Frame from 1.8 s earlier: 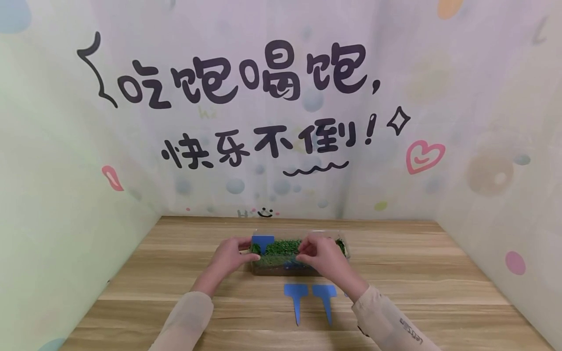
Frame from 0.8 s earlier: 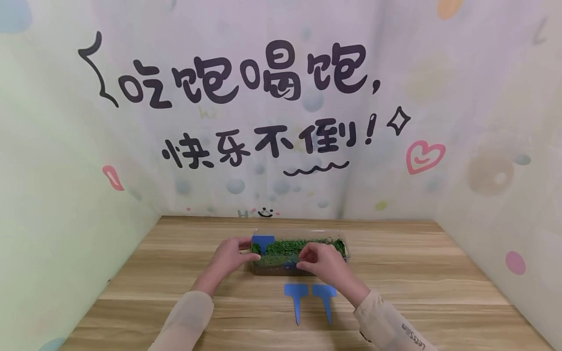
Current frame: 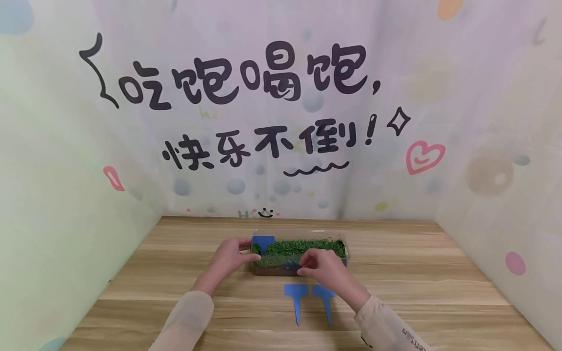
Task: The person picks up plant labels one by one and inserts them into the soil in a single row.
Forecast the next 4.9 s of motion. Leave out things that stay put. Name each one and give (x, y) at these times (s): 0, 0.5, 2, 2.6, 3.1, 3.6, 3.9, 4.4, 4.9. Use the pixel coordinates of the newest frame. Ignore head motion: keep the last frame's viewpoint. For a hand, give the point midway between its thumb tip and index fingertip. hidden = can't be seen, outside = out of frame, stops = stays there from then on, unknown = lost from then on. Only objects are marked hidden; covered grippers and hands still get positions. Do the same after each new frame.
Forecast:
right hand: (297, 270) (298, 272) (298, 279) (298, 282) (297, 284) (296, 286) (296, 286) (296, 290) (295, 296)

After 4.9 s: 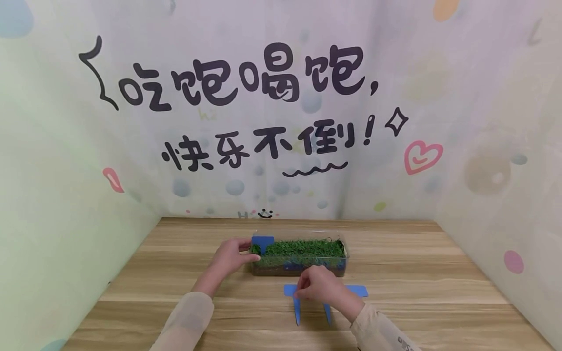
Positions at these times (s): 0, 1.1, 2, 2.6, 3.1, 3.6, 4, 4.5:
blue T-shaped plant label: (296, 296) (296, 296) (289, 296) (288, 297) (287, 296) (287, 289) (286, 282) (287, 273)
right hand: (294, 296) (296, 305) (302, 298) (297, 306) (294, 304) (291, 296) (291, 291) (291, 283)

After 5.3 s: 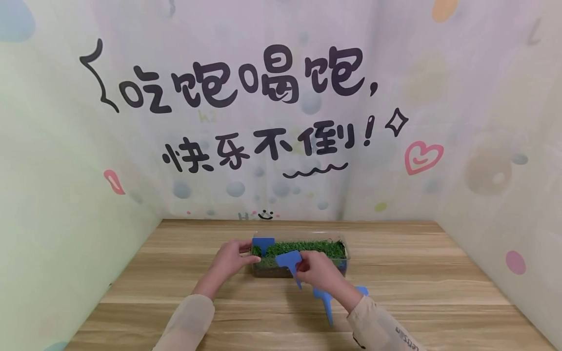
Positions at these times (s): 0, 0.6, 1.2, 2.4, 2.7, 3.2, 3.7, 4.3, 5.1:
blue T-shaped plant label: (291, 265) (291, 258) (292, 254) (292, 246) (293, 243) (293, 242) (293, 241) (291, 239) (290, 236)
right hand: (294, 273) (293, 267) (294, 264) (293, 255) (293, 252) (294, 250) (293, 249) (291, 246) (290, 242)

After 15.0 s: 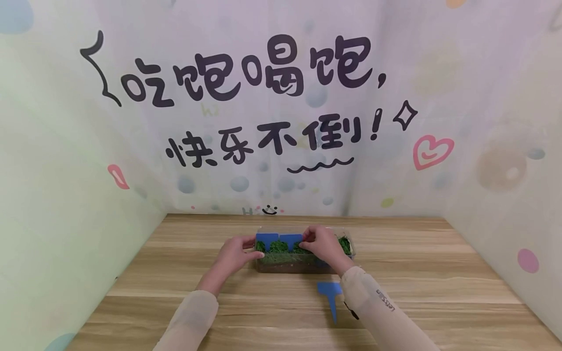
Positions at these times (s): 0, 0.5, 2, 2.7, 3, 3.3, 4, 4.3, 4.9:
right hand: (299, 243) (301, 243) (309, 242) (314, 244) (316, 244) (318, 244) stops

